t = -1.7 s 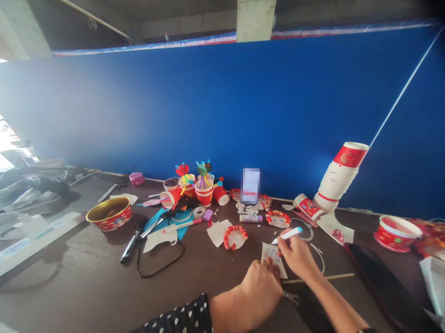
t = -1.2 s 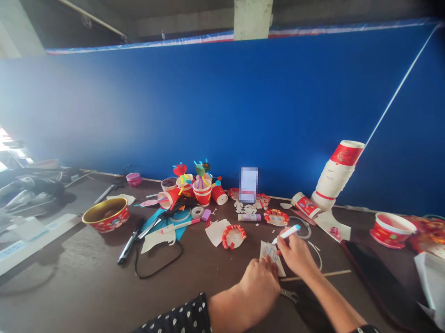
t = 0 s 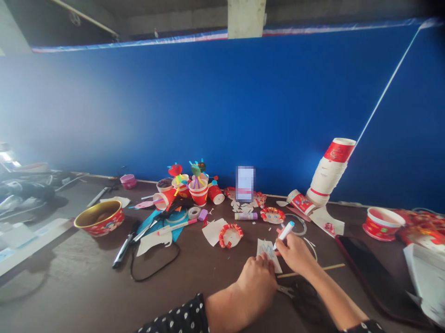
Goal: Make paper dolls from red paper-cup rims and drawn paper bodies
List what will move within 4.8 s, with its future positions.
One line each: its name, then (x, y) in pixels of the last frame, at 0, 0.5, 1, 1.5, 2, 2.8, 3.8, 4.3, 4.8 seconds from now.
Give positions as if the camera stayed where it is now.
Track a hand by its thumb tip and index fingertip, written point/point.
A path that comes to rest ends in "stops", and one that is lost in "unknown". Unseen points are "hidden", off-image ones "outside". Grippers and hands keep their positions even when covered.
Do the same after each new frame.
white marker with blue end: (284, 233) (285, 237) (284, 239) (290, 237) (289, 238) (283, 241) stops
left hand: (272, 280)/(270, 262) (272, 281)/(270, 262) (271, 284)/(271, 262) (271, 283)/(271, 261) (271, 284)/(271, 261) (270, 282)/(271, 262) (270, 283)/(271, 261) (270, 282)/(271, 262) (268, 268)/(268, 270)
right hand: (278, 237)/(275, 237) (279, 241)/(275, 236) (278, 243)/(275, 239) (282, 240)/(277, 235) (281, 240)/(276, 236) (277, 244)/(275, 241) (278, 246)/(275, 247) (279, 249)/(277, 251) (277, 250)/(278, 255)

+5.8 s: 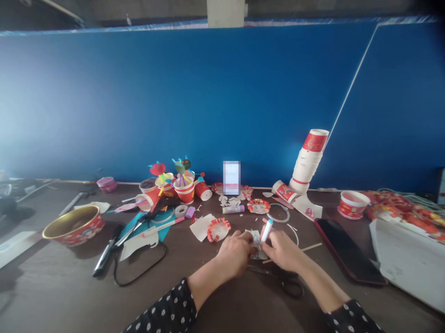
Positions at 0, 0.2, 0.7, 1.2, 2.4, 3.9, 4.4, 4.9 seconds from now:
white marker with blue end: (266, 232) (266, 233) (288, 223) (287, 224) (267, 232) (269, 231) (268, 233) (266, 233)
left hand: (251, 255)/(256, 256) (251, 254)/(255, 257) (251, 254)/(257, 256) (252, 254)/(257, 256) (242, 253)/(253, 257) (248, 252)/(253, 249) (248, 252)/(254, 245) (248, 253)/(254, 244)
right hand: (261, 241)/(261, 246) (262, 244)/(261, 249) (280, 226)/(283, 232) (283, 222)/(284, 228) (259, 237)/(260, 244) (260, 234)/(259, 238) stops

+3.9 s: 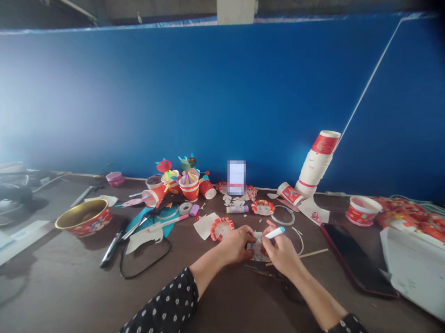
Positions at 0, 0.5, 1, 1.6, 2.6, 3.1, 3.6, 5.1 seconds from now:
right hand: (264, 236)/(262, 240) (262, 236)/(262, 240) (262, 237)/(261, 240) (261, 237)/(260, 243) (260, 240)/(260, 247) (259, 242)/(261, 250) (261, 241)/(264, 249) (261, 244)/(265, 252)

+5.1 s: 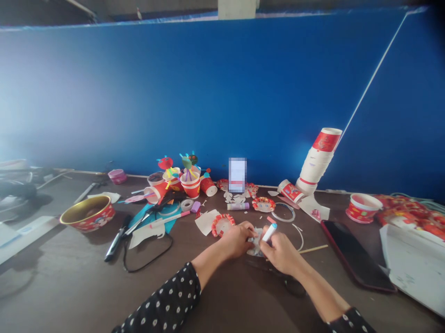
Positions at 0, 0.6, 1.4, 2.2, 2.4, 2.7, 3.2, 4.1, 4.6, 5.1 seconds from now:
white marker with blue end: (268, 234) (267, 234) (268, 232) (271, 208) (254, 197) (211, 212) stops
white marker with peach end: hidden hidden (217, 189) (217, 189) (217, 189) (218, 186) hidden hidden (266, 220) (264, 221)
right hand: (261, 240)/(265, 247) (263, 240)/(265, 245) (263, 239)/(265, 244) (264, 208)/(267, 215) (247, 198)/(252, 204) (216, 199)/(212, 199) (219, 191)/(219, 192) unknown

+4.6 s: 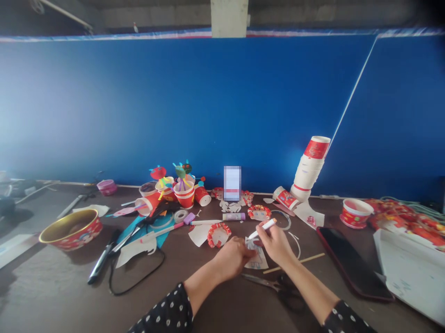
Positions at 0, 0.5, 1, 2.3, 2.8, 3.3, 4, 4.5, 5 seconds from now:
left hand: (256, 255)/(255, 260) (246, 258)/(251, 257) (243, 263)/(253, 253) stops

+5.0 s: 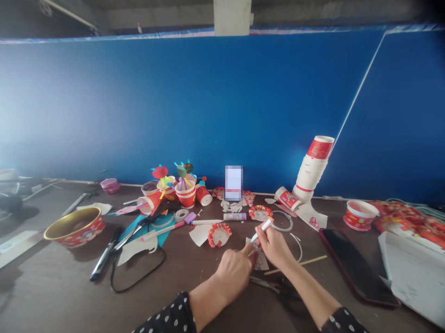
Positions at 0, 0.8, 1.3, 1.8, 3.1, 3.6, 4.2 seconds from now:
white marker with peach end: (261, 230) (262, 230) (265, 228) (266, 229) (268, 231) (269, 232) (272, 232)
right hand: (257, 227)/(259, 236) (258, 227)/(260, 236) (260, 226)/(262, 235) (261, 226)/(261, 232) (263, 228)/(262, 234) (264, 229)/(263, 231) (267, 232)/(265, 229)

